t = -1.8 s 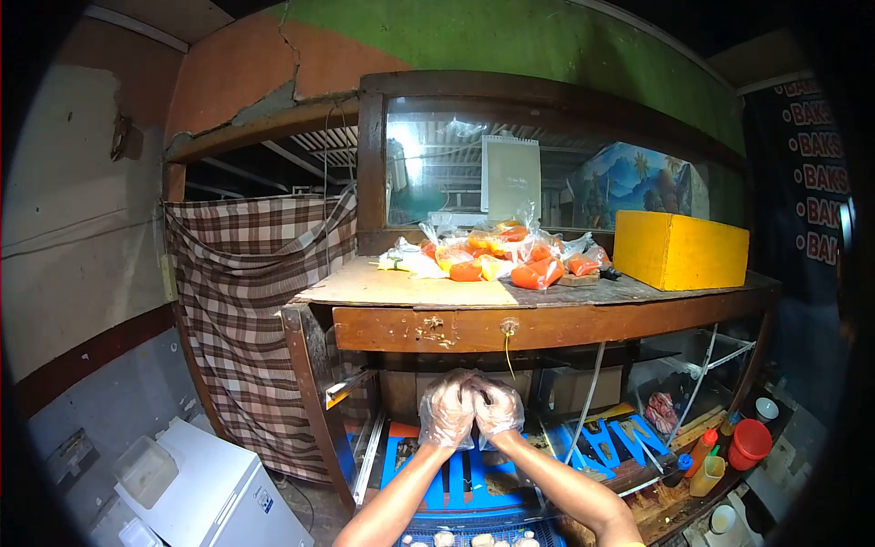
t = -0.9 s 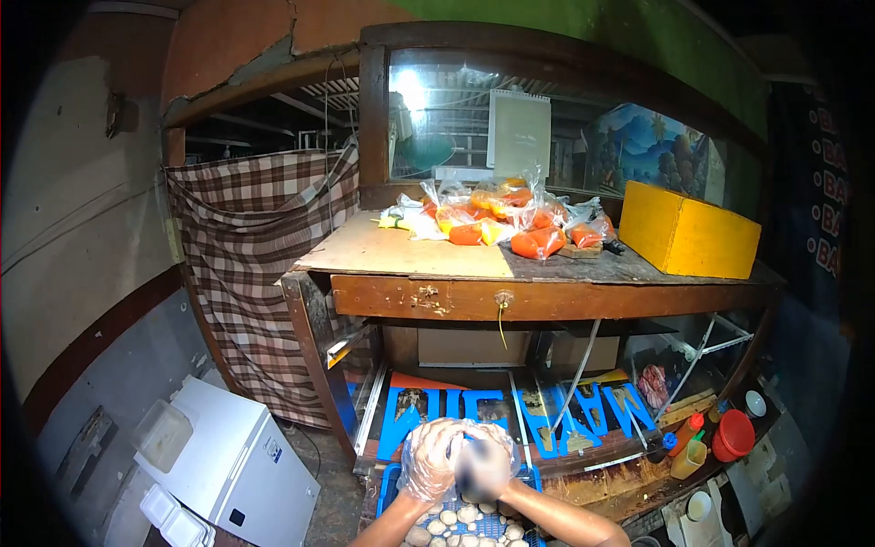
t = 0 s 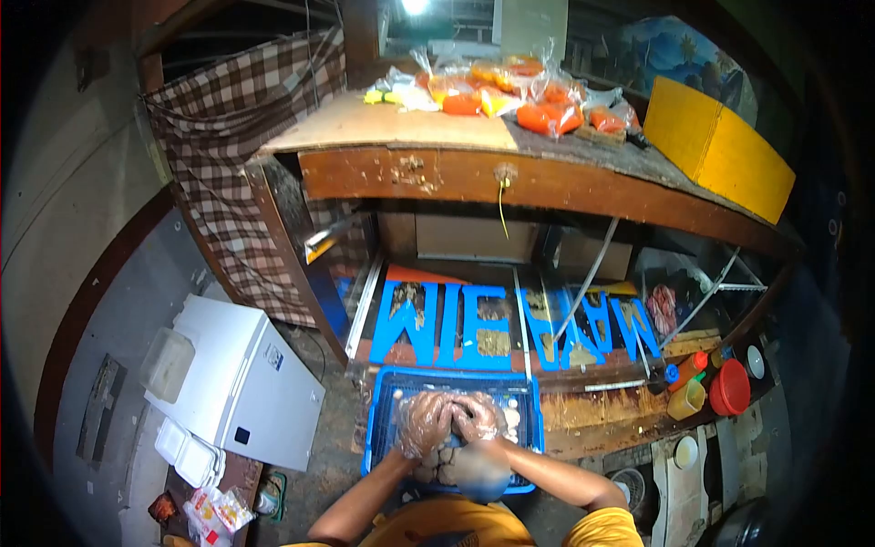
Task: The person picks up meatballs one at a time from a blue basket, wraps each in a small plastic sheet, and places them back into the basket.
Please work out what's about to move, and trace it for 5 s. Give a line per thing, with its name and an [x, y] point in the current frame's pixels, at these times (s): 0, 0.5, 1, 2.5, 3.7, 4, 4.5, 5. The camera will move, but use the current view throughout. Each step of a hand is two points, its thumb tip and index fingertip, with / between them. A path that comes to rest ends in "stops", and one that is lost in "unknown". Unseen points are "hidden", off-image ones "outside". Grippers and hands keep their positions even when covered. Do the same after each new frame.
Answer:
large pale meatball: hidden hidden hidden hidden [485, 407] [488, 391] [492, 353] [492, 310]
left hand: [450, 406]/[452, 400] [460, 414]/[463, 405] [464, 429]/[465, 410] [461, 465]/[454, 452] [478, 426]/[476, 394] [479, 409]/[475, 374] [484, 373]/[477, 335] [484, 334]/[477, 294]
right hand: [452, 410]/[452, 399] [468, 414]/[467, 406] [482, 416]/[485, 406] [502, 429]/[501, 407] [483, 422]/[494, 398] [483, 409]/[498, 381] [489, 375]/[503, 344] [493, 333]/[505, 302]

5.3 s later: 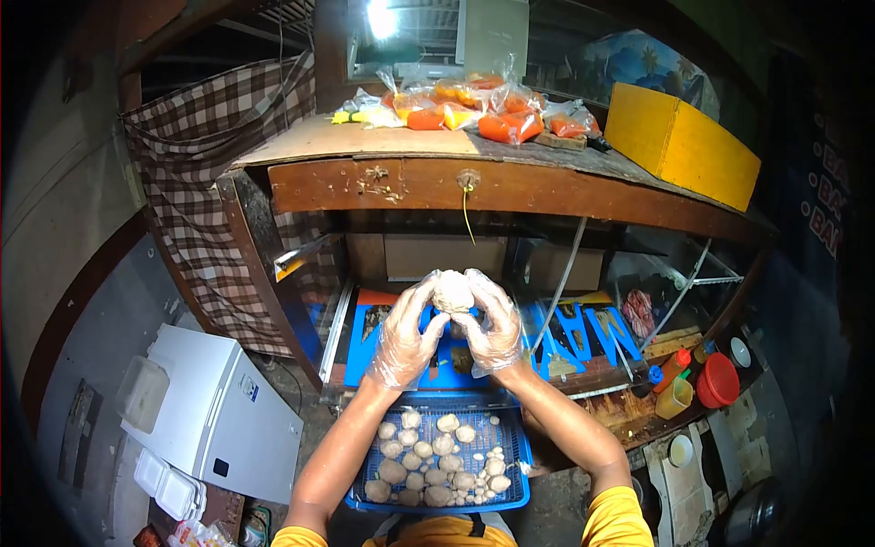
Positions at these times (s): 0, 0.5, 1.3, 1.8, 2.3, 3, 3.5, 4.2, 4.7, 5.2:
large pale meatball: [453, 291] [440, 263] [444, 222] [442, 217] hidden hidden hidden hidden hidden hidden
left hand: [446, 315]/[435, 279] [435, 282]/[424, 254] [435, 239]/[427, 218] [437, 236]/[429, 215] [437, 243]/[437, 228] [438, 280]/[437, 270] [441, 324]/[441, 313] [458, 390]/[455, 375] [456, 429]/[455, 415] [452, 471]/[447, 465]
right hand: [454, 316]/[466, 283] [442, 284]/[454, 255] [444, 237]/[461, 212] [442, 234]/[460, 225] [444, 239]/[447, 227] [446, 282]/[445, 271] [450, 325]/[448, 316] [463, 382]/[464, 374] [463, 424]/[465, 419] [453, 469]/[456, 464]

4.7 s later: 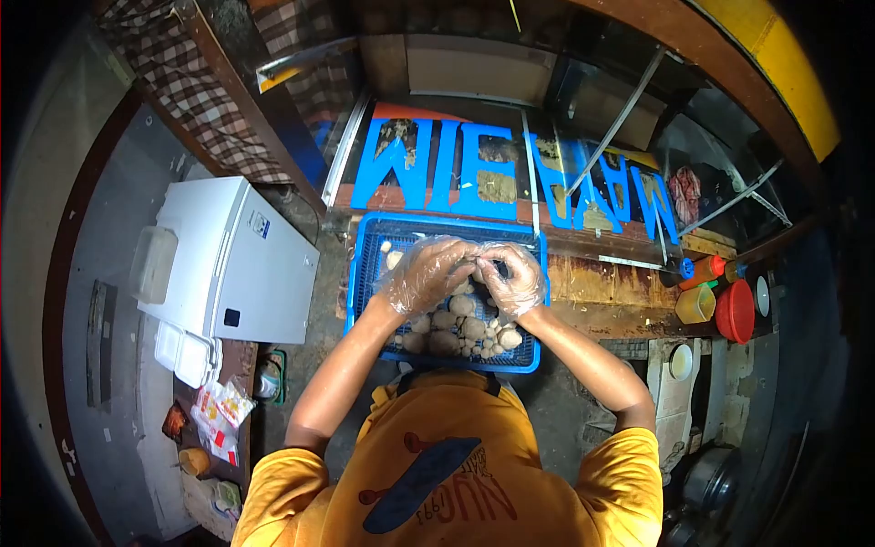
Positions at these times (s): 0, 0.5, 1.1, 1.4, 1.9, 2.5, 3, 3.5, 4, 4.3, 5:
large pale meatball: [443, 343] hidden hidden hidden hidden hidden [455, 301] [471, 262] [504, 211] [519, 183] [550, 124]
left hand: [471, 269]/[473, 252] [461, 320]/[456, 311] [449, 339]/[441, 330] [446, 343]/[438, 332] [446, 341]/[440, 324] [449, 341]/[443, 315] [454, 316]/[444, 283] [466, 280]/[462, 245] [497, 231]/[496, 188] [509, 202]/[507, 164] [538, 140]/[539, 98]
right hand: [481, 264]/[484, 258] [463, 316]/[466, 310] [452, 342]/[447, 323] [447, 347]/[441, 326] [436, 348]/[437, 317] [445, 339]/[440, 321] [459, 320]/[459, 286] [470, 284]/[478, 249] [502, 228]/[518, 197] [516, 203]/[533, 172] [541, 142]/[562, 114]

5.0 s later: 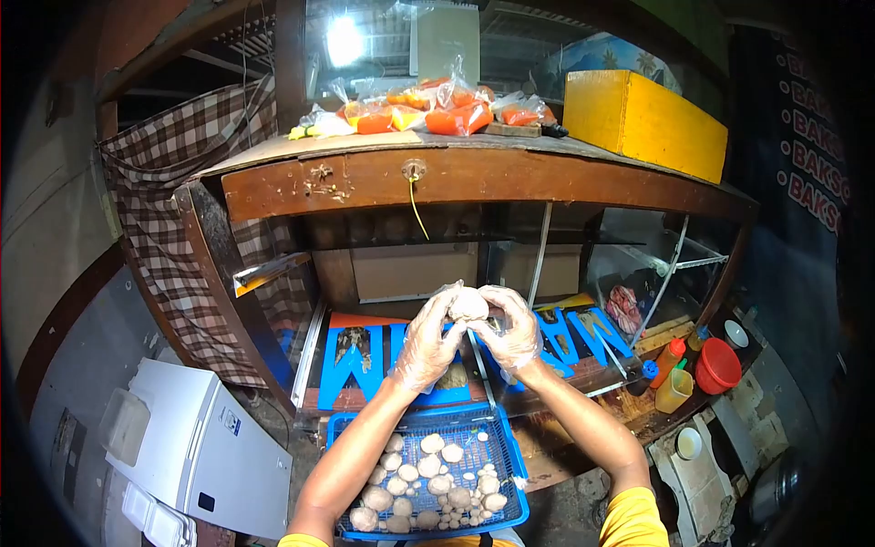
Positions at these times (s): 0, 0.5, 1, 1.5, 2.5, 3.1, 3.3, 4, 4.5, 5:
large pale meatball: [469, 306] [464, 276] [460, 241] [464, 231] hidden hidden hidden hidden hidden hidden
left hand: [465, 322]/[458, 287] [462, 294]/[452, 262] [452, 256]/[450, 225] [454, 241]/[457, 227] [459, 237]/[466, 220] [453, 271]/[455, 254] [450, 287]/[456, 266] [440, 366]/[444, 343] [435, 405]/[436, 384] [430, 433]/[428, 414]
right hand: [469, 324]/[480, 294] [467, 294]/[478, 266] [458, 254]/[470, 229] [463, 236]/[475, 220] [464, 241]/[469, 231] [461, 275]/[460, 259] [458, 291]/[459, 271] [440, 371]/[449, 343] [433, 408]/[438, 383] [428, 438]/[431, 414]

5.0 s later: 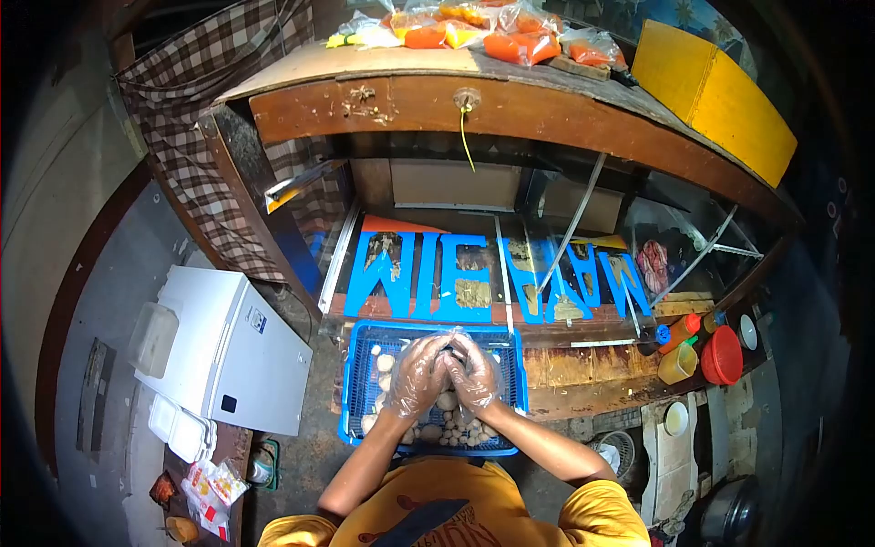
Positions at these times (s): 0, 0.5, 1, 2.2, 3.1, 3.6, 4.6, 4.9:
large pale meatball: hidden hidden hidden [386, 405] [405, 393] [422, 352] [418, 228] [421, 206]
left hand: [448, 357]/[449, 338] [436, 381]/[439, 363] [417, 397]/[421, 379] [388, 413]/[382, 399] [397, 405]/[398, 377] [412, 370]/[412, 334] [418, 250]/[403, 212] [416, 226]/[403, 193]
right hand: [444, 358]/[451, 335] [436, 379]/[439, 361] [421, 398]/[418, 382] [397, 427]/[389, 394] [408, 407]/[403, 377] [424, 369]/[424, 335] [429, 248]/[434, 212] [428, 227]/[440, 193]

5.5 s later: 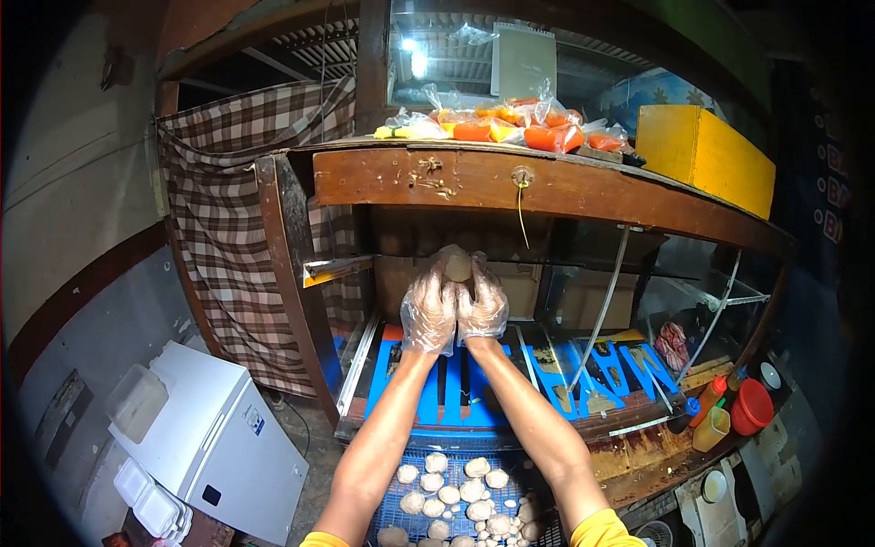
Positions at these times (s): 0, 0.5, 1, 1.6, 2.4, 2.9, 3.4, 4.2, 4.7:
left hand: [453, 285]/[443, 257] [450, 278]/[443, 260] [441, 263]/[431, 252] [438, 279]/[438, 269] [447, 352]/[444, 335] [440, 422]/[439, 398] [417, 485]/[417, 470] [400, 532]/[403, 525] [400, 535]/[395, 534]
right hand: [460, 283]/[475, 256] [451, 277]/[465, 272] [447, 266]/[451, 253] [445, 277]/[444, 267] [450, 348]/[448, 332] [446, 416]/[442, 394] [425, 489]/[418, 468] [420, 529]/[405, 508] [415, 543]/[405, 518]

